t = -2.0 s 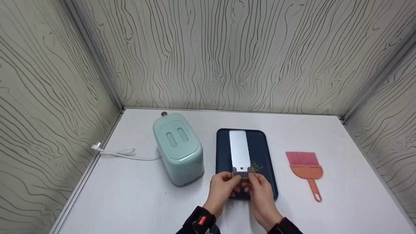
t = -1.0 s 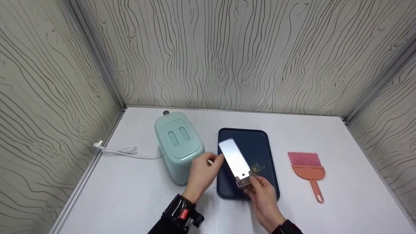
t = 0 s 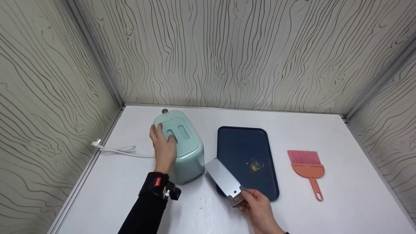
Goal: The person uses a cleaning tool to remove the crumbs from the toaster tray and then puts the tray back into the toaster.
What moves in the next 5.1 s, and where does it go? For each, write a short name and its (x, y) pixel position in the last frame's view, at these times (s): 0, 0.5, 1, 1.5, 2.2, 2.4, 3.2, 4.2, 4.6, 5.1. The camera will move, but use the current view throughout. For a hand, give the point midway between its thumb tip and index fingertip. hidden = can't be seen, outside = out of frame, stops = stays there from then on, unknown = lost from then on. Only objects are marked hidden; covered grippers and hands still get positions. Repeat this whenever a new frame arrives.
silver crumb tray with gray handle: (225, 181) (217, 191) (214, 193) (210, 193) (203, 186) (203, 186) (202, 183) (201, 182) (199, 182) (197, 180)
dark blue plastic tray: (246, 162) (246, 162) (246, 162) (246, 162) (246, 162) (246, 162) (246, 162) (244, 157) (244, 156) (241, 153)
right hand: (247, 196) (240, 205) (237, 207) (232, 207) (224, 201) (222, 201) (221, 197) (216, 192) (212, 189) (208, 183)

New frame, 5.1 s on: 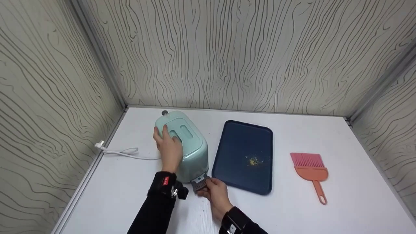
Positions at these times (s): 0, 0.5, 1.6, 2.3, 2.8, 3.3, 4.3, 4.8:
right hand: (210, 185) (210, 185) (207, 181) (205, 179) (205, 180) (207, 178) stops

